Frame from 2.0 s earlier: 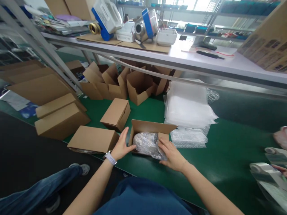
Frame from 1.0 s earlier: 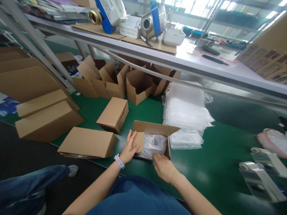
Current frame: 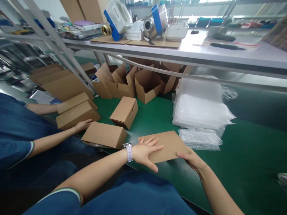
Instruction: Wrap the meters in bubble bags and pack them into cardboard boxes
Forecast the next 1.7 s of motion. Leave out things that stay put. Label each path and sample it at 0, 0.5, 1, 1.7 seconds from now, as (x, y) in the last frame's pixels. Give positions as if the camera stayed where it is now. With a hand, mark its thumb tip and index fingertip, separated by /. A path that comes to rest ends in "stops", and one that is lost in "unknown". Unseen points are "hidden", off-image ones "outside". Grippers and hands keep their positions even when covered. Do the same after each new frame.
cardboard box with wrapped meter: (162, 148) (162, 143) (161, 146) (161, 137)
left hand: (154, 172)/(162, 147) (155, 160)/(165, 141) (159, 164)/(166, 147) (156, 148)/(149, 134)
right hand: (177, 153)/(171, 144) (174, 148)/(176, 140) (175, 154)/(168, 145) (168, 132)/(175, 123)

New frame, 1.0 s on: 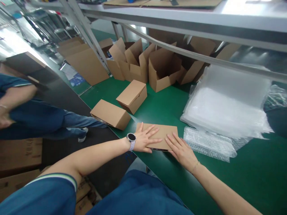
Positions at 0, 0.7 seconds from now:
cardboard box with wrapped meter: (157, 137) (159, 129)
left hand: (151, 153)/(163, 140) (151, 138)/(148, 123)
right hand: (170, 149)/(165, 139) (170, 126)/(182, 119)

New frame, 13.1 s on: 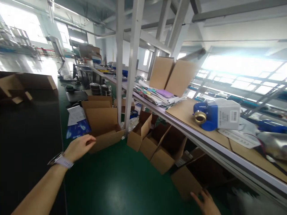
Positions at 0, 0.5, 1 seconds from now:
open empty cardboard box: (197, 178) outside outside
open cardboard box with large lid: (104, 128) (132, 171) outside
right hand: (192, 195)/(192, 191) outside outside

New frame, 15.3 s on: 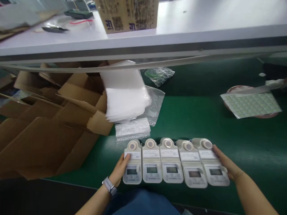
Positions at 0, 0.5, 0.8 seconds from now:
row of five white meters: (171, 162) (164, 164) (153, 169)
left hand: (130, 154)/(133, 151) (122, 150)/(126, 151) (110, 155)/(114, 156)
right hand: (208, 149)/(201, 151) (207, 151)/(200, 148) (200, 160)/(194, 154)

